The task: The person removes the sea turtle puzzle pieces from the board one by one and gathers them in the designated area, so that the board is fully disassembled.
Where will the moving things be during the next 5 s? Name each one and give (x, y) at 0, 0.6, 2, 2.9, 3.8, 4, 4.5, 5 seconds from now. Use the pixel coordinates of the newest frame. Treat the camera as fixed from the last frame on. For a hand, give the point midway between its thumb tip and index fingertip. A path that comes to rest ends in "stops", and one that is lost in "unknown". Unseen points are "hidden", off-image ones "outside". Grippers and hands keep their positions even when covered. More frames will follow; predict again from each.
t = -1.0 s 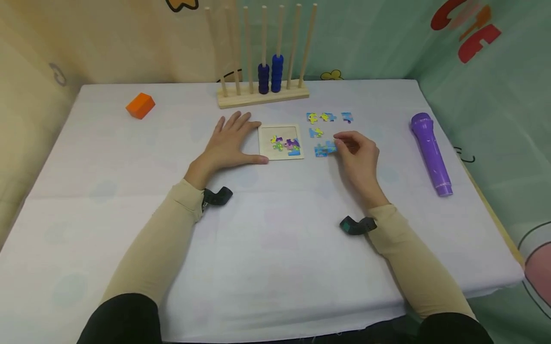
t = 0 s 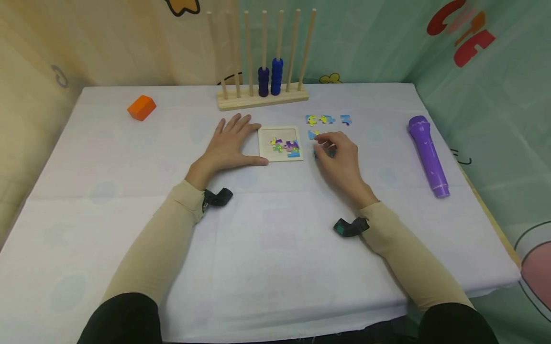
mostly purple puzzle piece: (291, 144) (291, 146) (343, 129) (348, 134) stops
right hand: (315, 141) (292, 145) (345, 128) (353, 129) (276, 142) (273, 142) stops

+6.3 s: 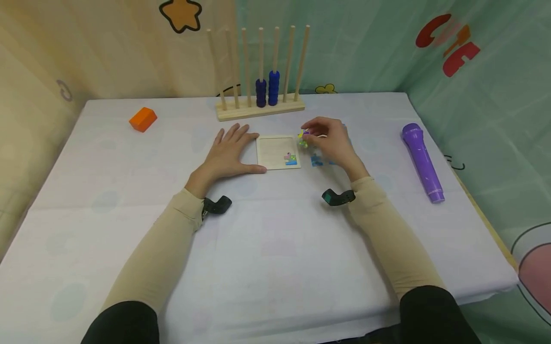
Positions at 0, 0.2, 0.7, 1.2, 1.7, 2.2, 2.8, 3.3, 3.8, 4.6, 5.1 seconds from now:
yellow, green and purple puzzle piece: (304, 139) (321, 135) (327, 143) stops
blue, green and pink puzzle corner piece: (290, 160) (290, 160) (290, 160) (290, 160) (290, 160) (291, 159) (289, 158) (297, 156) (342, 153) (352, 158) (353, 158)
right hand: (301, 132) (320, 130) (329, 136) (304, 138) (278, 160) (280, 160) (280, 157) (292, 147) (343, 141) (352, 148) (356, 142)

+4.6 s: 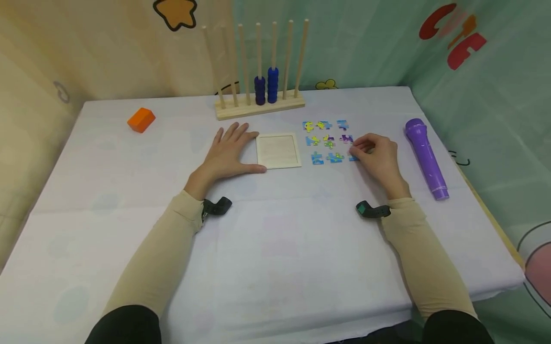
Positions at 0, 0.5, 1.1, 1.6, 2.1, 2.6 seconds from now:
right hand: (354, 146) (357, 140) (352, 129) stops

